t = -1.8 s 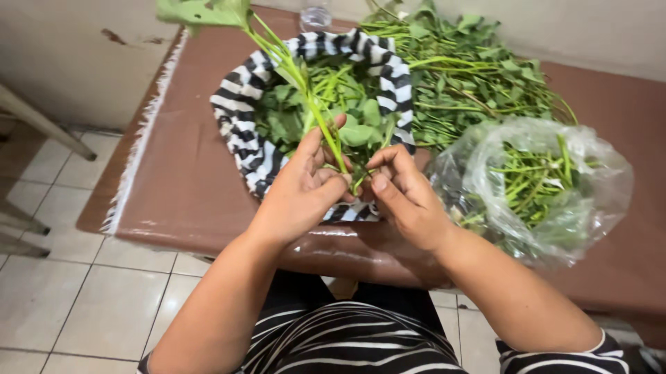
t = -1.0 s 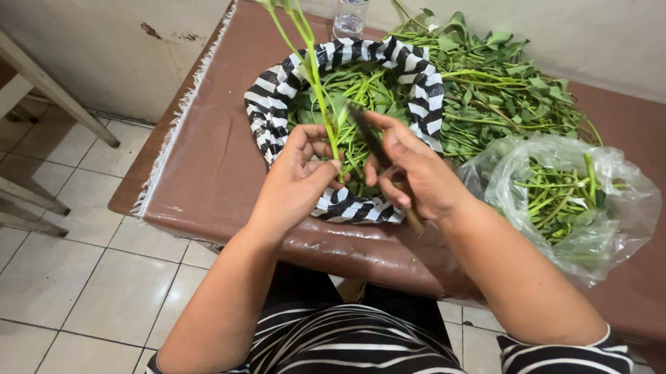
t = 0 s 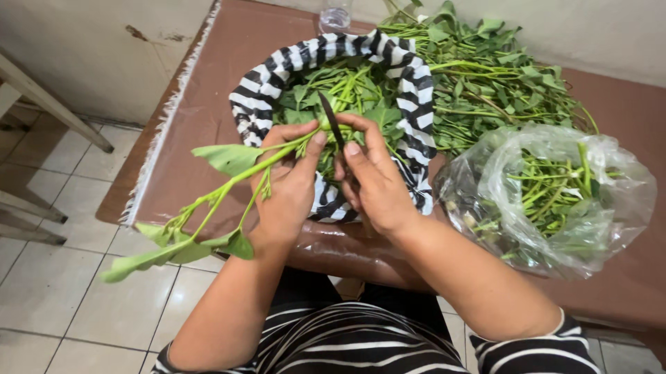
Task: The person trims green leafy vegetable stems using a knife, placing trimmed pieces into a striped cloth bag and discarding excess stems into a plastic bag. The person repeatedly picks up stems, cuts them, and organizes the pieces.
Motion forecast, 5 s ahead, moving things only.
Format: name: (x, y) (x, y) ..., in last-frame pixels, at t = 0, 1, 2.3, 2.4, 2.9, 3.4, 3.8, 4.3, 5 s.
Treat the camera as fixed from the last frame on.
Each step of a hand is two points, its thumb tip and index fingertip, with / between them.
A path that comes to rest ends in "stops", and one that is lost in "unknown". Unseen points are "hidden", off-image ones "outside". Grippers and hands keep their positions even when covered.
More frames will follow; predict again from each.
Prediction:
knife with dark blade and wooden handle: (337, 135) (604, 184) (586, 160) (534, 170) (429, 127) (422, 116) (476, 92) (422, 83) (371, 75)
thick leafy green stem: (239, 179) (310, 115) (349, 100) (361, 112) (379, 146) (360, 139) (333, 132) (317, 140) (318, 155)
left hand: (320, 139)/(313, 127) (355, 205)/(347, 180) (358, 199)/(371, 158) (362, 201)/(378, 161) (357, 224)/(360, 192) (340, 203)/(338, 182) (305, 193)/(303, 173) (284, 189)/(286, 169) (293, 195)/(295, 177)
right hand: (350, 145)/(339, 120) (613, 179)/(601, 175) (567, 169)/(548, 159) (511, 182)/(497, 172) (394, 140)/(394, 129) (409, 118)/(410, 108) (500, 82)/(456, 55) (389, 109)/(372, 95) (375, 86)/(373, 91)

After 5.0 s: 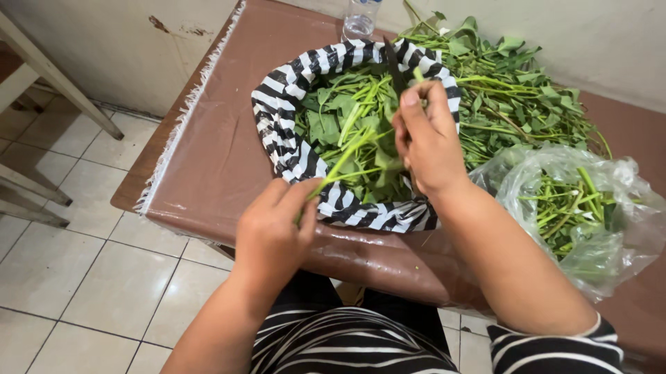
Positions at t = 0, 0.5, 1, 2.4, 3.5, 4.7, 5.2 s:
knife with dark blade and wooden handle: (400, 88) (374, 106) (350, 129) hidden (367, 133) (452, 110) (424, 139)
thick leafy green stem: (343, 161) (337, 158) (320, 151) (300, 126) (329, 120) (356, 141) (356, 148)
left hand: (314, 198)/(319, 181) (313, 199)/(313, 180) (316, 181)/(311, 163) (320, 169)/(310, 136) (336, 165)/(324, 139) (340, 176)/(335, 158) (340, 177)/(337, 160)
right hand: (404, 99)/(400, 103) (385, 111)/(382, 123) (368, 139)/(352, 130) (355, 107)/(366, 102) (346, 163)/(352, 150) (421, 118)/(413, 109) (384, 161)/(379, 149)

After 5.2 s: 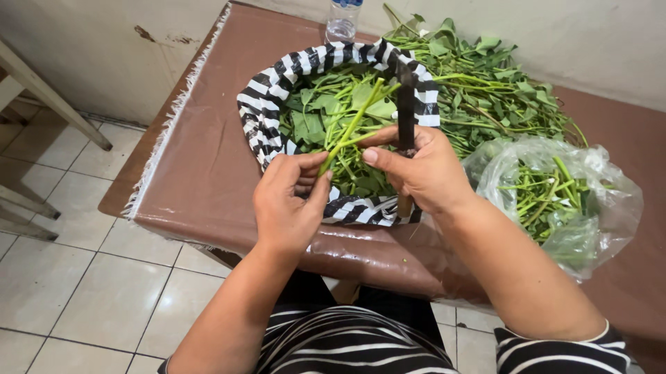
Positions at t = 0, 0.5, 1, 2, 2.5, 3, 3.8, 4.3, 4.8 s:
knife with dark blade and wooden handle: (406, 133) (402, 130) (580, 120) (378, 182) (361, 176) (367, 180) (363, 183) (369, 182) (362, 177)
thick leafy green stem: (341, 143) (358, 151) (371, 166) (313, 126) (302, 125) (310, 126) (322, 138) (336, 145) (344, 157)
left hand: (327, 172)/(323, 155) (341, 183)/(339, 164) (364, 198)/(360, 173) (331, 146)/(331, 143) (323, 143)/(321, 143) (333, 149)/(329, 148) (323, 144)/(326, 143) (337, 153)/(339, 154) (328, 145)/(335, 143)
right hand: (369, 155)/(364, 144) (373, 153)/(371, 146) (541, 146)/(546, 142) (401, 195)/(380, 165) (376, 189)/(357, 161) (380, 192)/(365, 167) (382, 198)/(364, 170) (383, 196)/(372, 171) (378, 200)/(368, 173)

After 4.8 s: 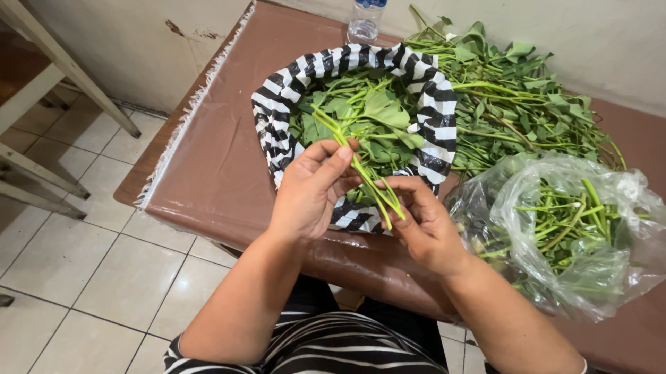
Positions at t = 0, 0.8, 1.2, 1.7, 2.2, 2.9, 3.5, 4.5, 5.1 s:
knife with dark blade and wooden handle: (375, 187) (368, 183) (364, 182) (373, 189) (367, 177) (358, 160) (375, 103) (347, 120) (349, 128)
thick leafy green stem: (358, 166) (370, 178) (372, 186) (386, 197) (395, 201) (356, 173) (346, 161) (329, 156) (326, 157)
left hand: (342, 152)/(349, 151) (344, 154)/(348, 149) (342, 154)/(346, 157) (354, 165)/(360, 169) (362, 173)/(371, 160) (360, 205)/(365, 195) (336, 198)/(347, 199) (317, 176)/(325, 180) (317, 175)/(326, 177)
right hand: (390, 212)/(381, 183) (390, 211)/(378, 179) (392, 212)/(378, 183) (392, 209)/(389, 182) (394, 198)/(394, 176) (368, 178)/(369, 142) (385, 128)/(385, 95) (361, 124)/(350, 129) (360, 127)/(351, 137)

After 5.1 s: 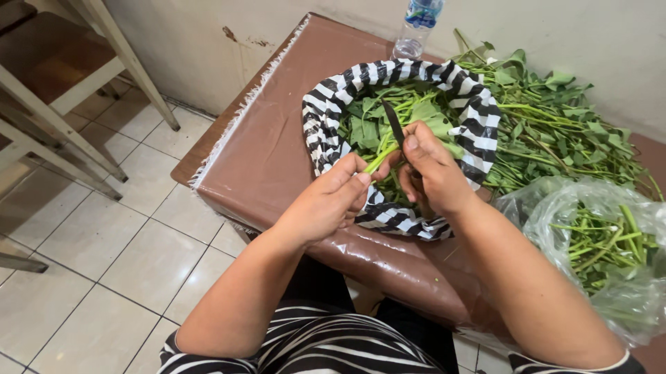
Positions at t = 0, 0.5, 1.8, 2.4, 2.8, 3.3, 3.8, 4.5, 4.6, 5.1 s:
knife with dark blade and wooden handle: (400, 137) (429, 115) (418, 135) (424, 91) (458, 78) (567, 78) (566, 84) outside outside (595, 54)
thick leafy green stem: (377, 162) (380, 150) (398, 172) hidden hidden hidden hidden hidden hidden hidden
long leafy green stem with side shoots: hidden hidden hidden hidden hidden (518, 108) (508, 82) (567, 68) (567, 71) (499, 106)
left hand: (366, 178)/(374, 180) (373, 167)/(374, 172) (398, 179)/(383, 175) (388, 109)/(393, 93) (366, 121)/(364, 109) (332, 165)/(327, 146) (338, 186)/(332, 167) (332, 183)/(328, 166) (332, 181)/(328, 165) (468, 159)/(463, 112)
right hand: (411, 137)/(399, 146) (431, 119)/(422, 125) (427, 141)/(428, 146) (423, 62)/(413, 84) (452, 42)/(425, 75) (547, 104)/(552, 99) (548, 95)/(553, 89) (632, 52)/(635, 45) (653, 40)/(660, 30) (522, 92)/(546, 62)

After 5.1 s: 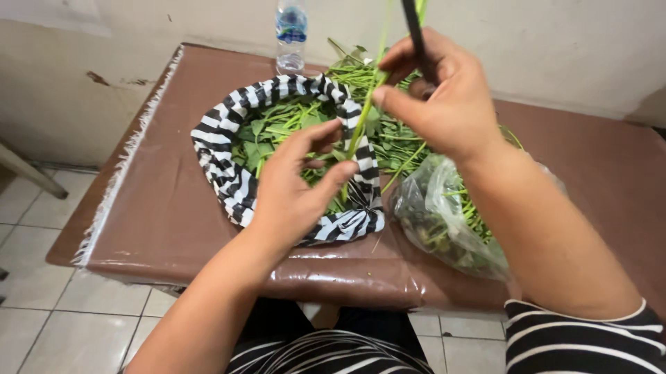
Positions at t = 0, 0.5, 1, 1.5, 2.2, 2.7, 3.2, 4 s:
knife with dark blade and wooden handle: (421, 54) (431, 107) (327, 108) (307, 104) (335, 61) (262, 137) (283, 139) (312, 143)
long leafy green stem with side shoots: (364, 112) (260, 103) (241, 165) (236, 183) (250, 186) (241, 196) (245, 205) (196, 196)
left hand: (350, 167)/(334, 125) (224, 177)/(231, 152) (186, 239)/(209, 218) (194, 237)/(195, 226) (209, 241)/(206, 233) (205, 242)/(202, 233) (210, 244)/(205, 236) (175, 236)/(174, 224)
right hand: (378, 96)/(388, 67) (455, 81)/(409, 52) (333, 93)/(318, 72) (313, 100)/(317, 105) (337, 60)/(342, 75) (272, 140)/(258, 129) (270, 150)/(277, 148) (314, 116)/(289, 127)

